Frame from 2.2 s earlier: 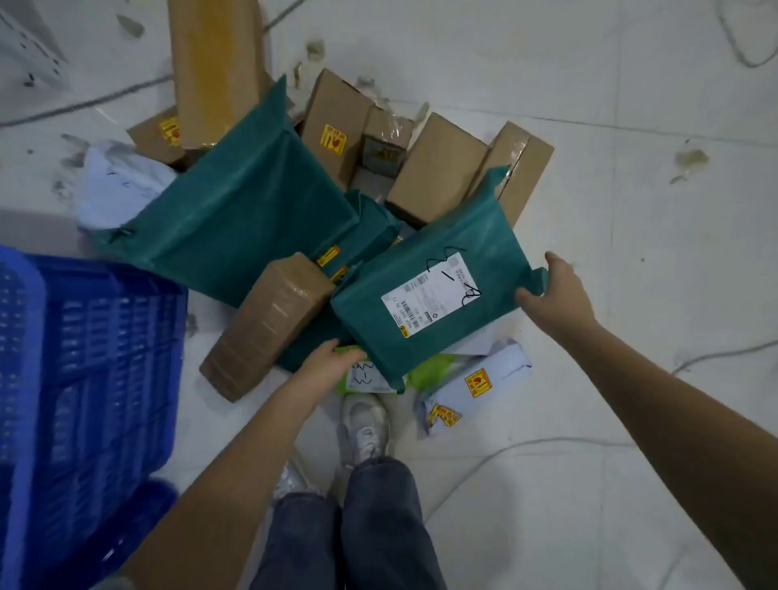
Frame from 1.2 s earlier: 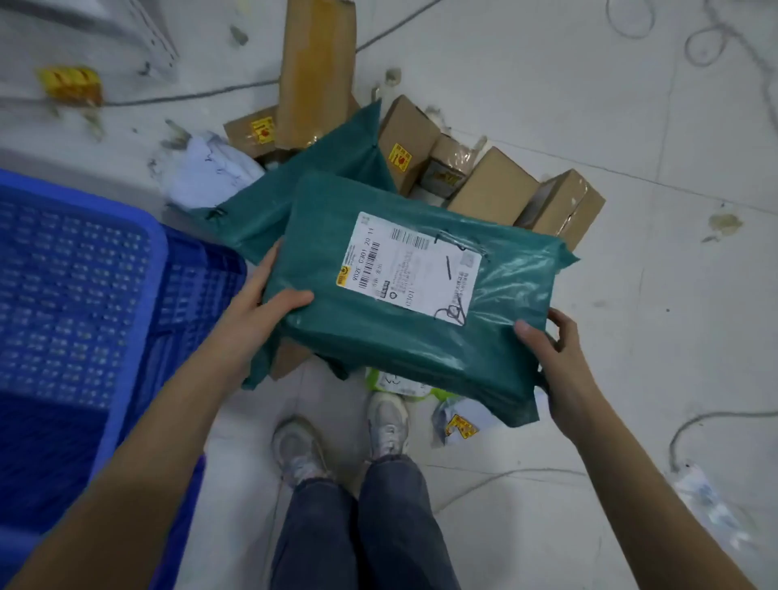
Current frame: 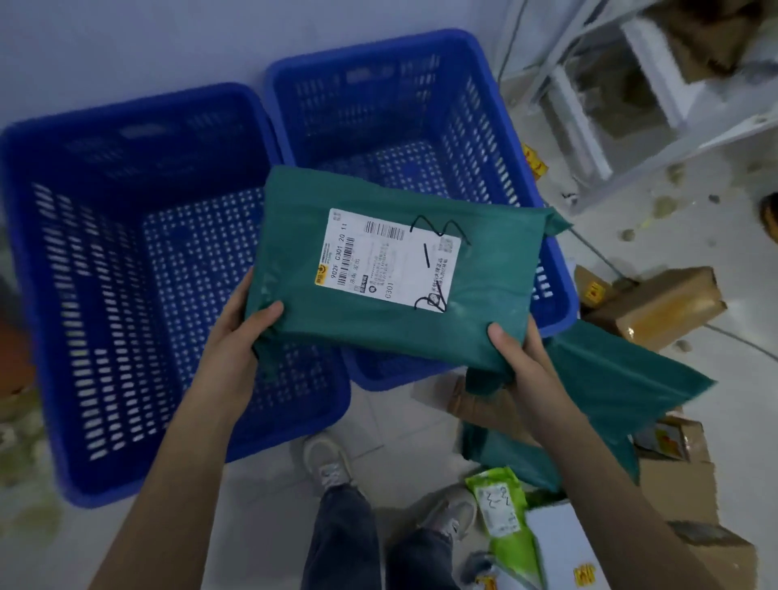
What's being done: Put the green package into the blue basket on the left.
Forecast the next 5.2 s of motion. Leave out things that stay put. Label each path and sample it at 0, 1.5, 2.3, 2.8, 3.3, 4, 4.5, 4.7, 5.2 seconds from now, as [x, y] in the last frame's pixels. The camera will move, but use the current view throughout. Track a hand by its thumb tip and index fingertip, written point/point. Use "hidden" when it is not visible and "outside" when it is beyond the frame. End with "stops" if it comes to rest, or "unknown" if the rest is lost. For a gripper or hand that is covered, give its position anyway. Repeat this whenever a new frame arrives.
green package with scribbled label: [399, 270] [190, 283] [196, 294] [197, 250] [198, 220] stops
left hand: [279, 304]/[264, 262] [130, 326]/[113, 313] [194, 383]/[199, 349] [178, 297]/[178, 292] [167, 286]/[160, 277] [280, 309]/[274, 300] [446, 378]/[439, 368] [512, 437]/[499, 425] [578, 406]/[545, 382]
right hand: [490, 327]/[503, 292] [249, 294]/[259, 268] [237, 348]/[232, 332] [208, 285]/[219, 277] [211, 269]/[216, 252] [399, 336]/[430, 327] [497, 464]/[515, 463] [578, 520]/[586, 518] [685, 499]/[679, 501]

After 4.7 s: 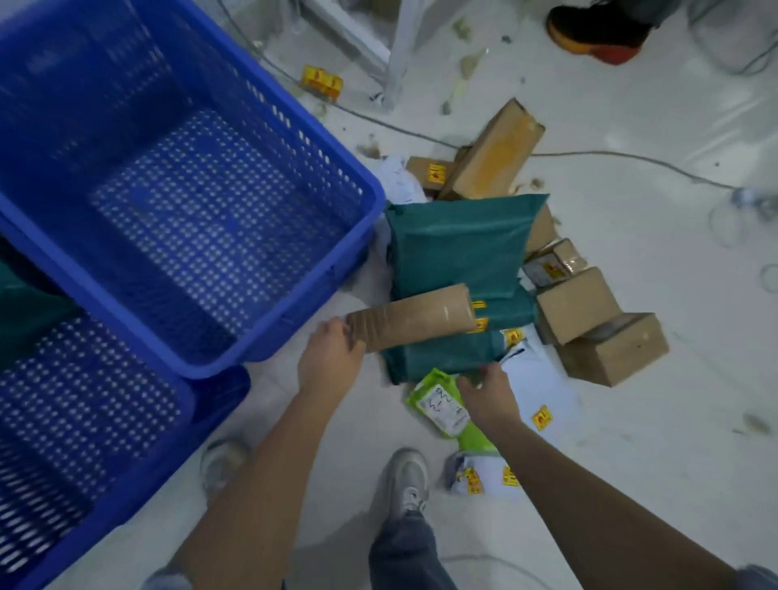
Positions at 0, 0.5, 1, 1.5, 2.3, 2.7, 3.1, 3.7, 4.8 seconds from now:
large flat green package: [462, 247] [462, 247] [462, 247] [462, 238] [470, 273] [485, 277] [505, 275] [330, 267] outside
left hand: [355, 340]/[346, 336] [420, 278]/[390, 275] [409, 226]/[379, 236] [411, 215]/[406, 222] [409, 233]/[404, 261] [411, 247]/[439, 254] [421, 284]/[417, 279] [201, 343]/[211, 309] outside
right hand: [458, 378]/[472, 372] [547, 306]/[548, 311] [535, 214]/[535, 225] [545, 195]/[522, 220] [522, 233]/[520, 265] [568, 297]/[545, 304] [630, 318]/[574, 298] [450, 312]/[427, 269] outside

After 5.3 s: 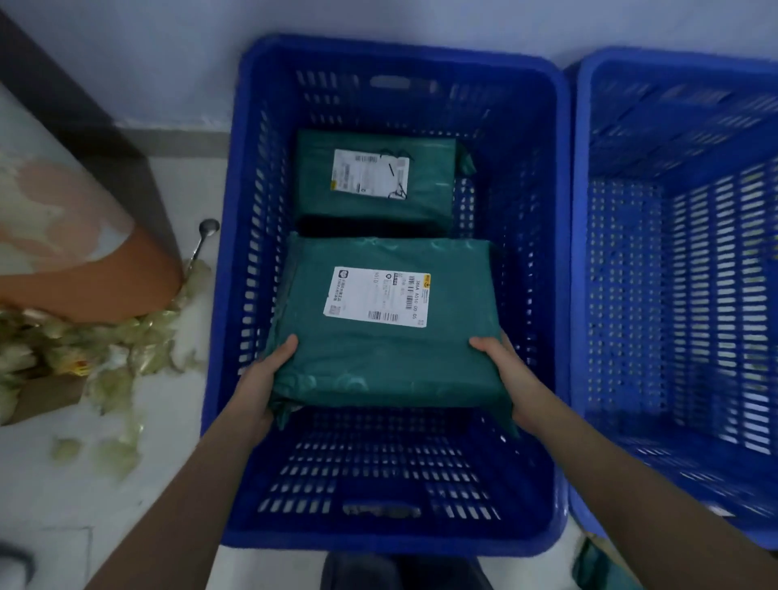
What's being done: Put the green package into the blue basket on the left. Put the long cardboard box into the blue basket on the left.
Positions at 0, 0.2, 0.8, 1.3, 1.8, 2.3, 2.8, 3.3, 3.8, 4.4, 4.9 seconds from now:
large flat green package: [387, 322] [377, 325] [370, 323] [365, 295] stops
long cardboard box: [673, 581] [673, 581] [673, 581] [673, 581] [673, 581] [673, 581] [673, 581] [673, 581] [680, 582] [670, 574] outside
left hand: [298, 334]/[302, 340] [303, 334]/[303, 341] [316, 351]/[318, 357] [307, 328]/[313, 345] [363, 400]/[370, 410] [523, 404]/[507, 385] [732, 532]/[710, 488] outside outside/[654, 542] outside/[689, 544] outside/[716, 572]
right hand: [465, 339]/[476, 319] [432, 349]/[454, 324] [430, 357]/[448, 351] [417, 341]/[416, 340] [406, 405]/[399, 414] [588, 411]/[595, 401] outside outside outside outside outside

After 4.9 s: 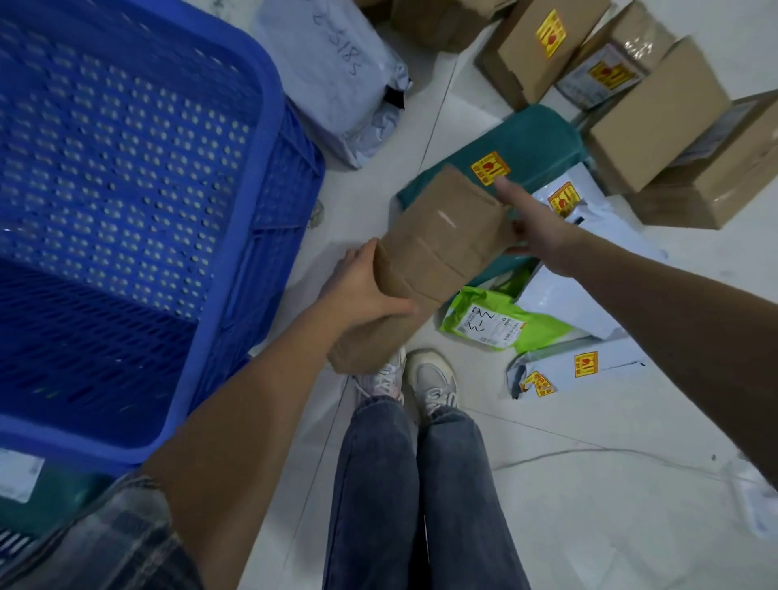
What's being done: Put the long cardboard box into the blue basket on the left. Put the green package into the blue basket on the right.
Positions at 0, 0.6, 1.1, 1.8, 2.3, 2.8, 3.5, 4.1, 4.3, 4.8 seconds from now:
long cardboard box: [419, 268] [432, 271] [329, 267] outside outside [124, 536] [179, 483] [149, 509] stops
left hand: [419, 304]/[379, 237] [432, 293]/[392, 254] [339, 341]/[275, 275] outside outside [127, 558]/[99, 531] [168, 510]/[149, 494] outside outside [325, 384]/[306, 370]
right hand: [487, 176]/[483, 196] [430, 275]/[476, 244] [362, 289]/[383, 249] outside outside/[54, 507] [100, 529]/[109, 486] [183, 447]/[174, 402] [11, 564]/[12, 554] [97, 483]/[90, 475] [495, 356]/[493, 368]

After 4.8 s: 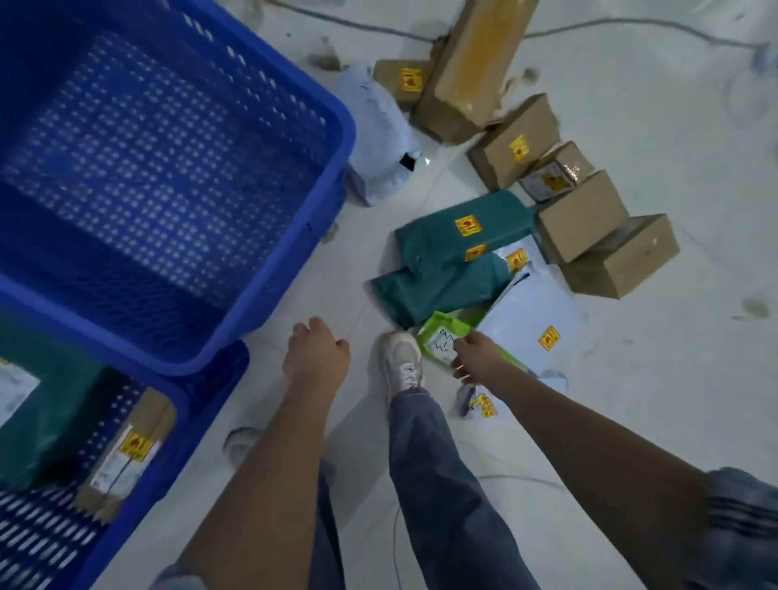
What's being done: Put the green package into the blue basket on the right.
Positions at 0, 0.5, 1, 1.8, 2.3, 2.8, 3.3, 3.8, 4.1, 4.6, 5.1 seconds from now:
narrow green package with sticker on label: [464, 230] [464, 230] [464, 230] [433, 249] [423, 241] [304, 181] [126, 182] [199, 264] [194, 263] stops
left hand: [334, 338]/[318, 330] [436, 278]/[420, 272] [409, 291]/[396, 275] [433, 273]/[428, 233] [385, 260]/[396, 236] [268, 129]/[280, 144] [95, 198]/[106, 198] [182, 279]/[198, 282] [201, 283]/[185, 295] [231, 292]/[227, 299] [248, 191]/[242, 186]
right hand: [458, 342]/[455, 351] [494, 290]/[490, 293] [455, 242]/[456, 258] [432, 271]/[446, 273] [459, 226]/[468, 224] [339, 150]/[331, 153] [150, 149]/[144, 131] [203, 252]/[208, 238] [216, 256]/[218, 248] [229, 261]/[242, 266] [259, 95]/[244, 93]

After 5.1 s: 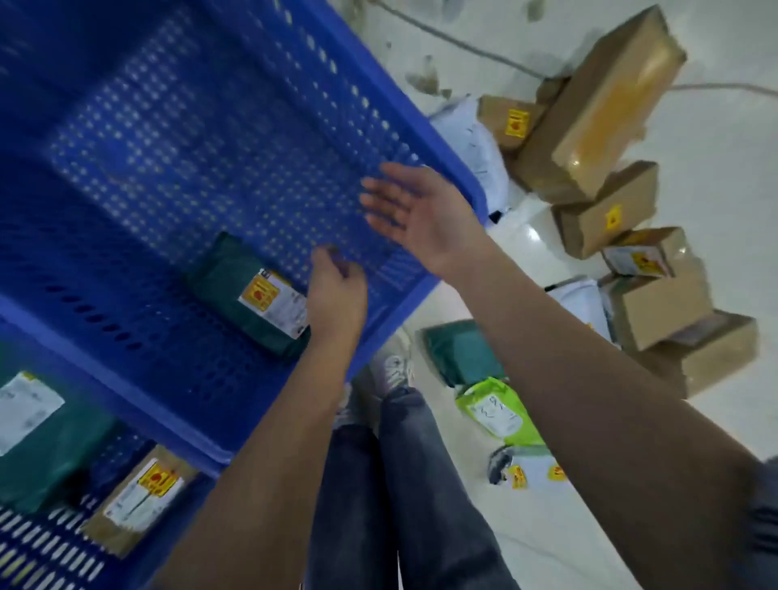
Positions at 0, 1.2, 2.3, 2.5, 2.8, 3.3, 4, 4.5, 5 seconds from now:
small green package with side stickers: [462, 353] [515, 343] [520, 326] [516, 315] [530, 362] [377, 280] [227, 295] [225, 293] [240, 298]
left hand: [348, 262]/[337, 248] [469, 368]/[462, 317] [527, 351]/[507, 327] [519, 344]/[489, 309] [512, 354]/[508, 323] [348, 271]/[328, 247] [244, 328]/[236, 336] [275, 315]/[239, 290] [255, 315]/[253, 327]
right hand: [397, 171]/[383, 169] [517, 353]/[512, 357] [482, 375]/[509, 367] [479, 396]/[496, 359] [555, 343]/[548, 335] [428, 247]/[416, 223] [271, 293]/[271, 257] [284, 316]/[279, 268] [327, 245]/[322, 247]

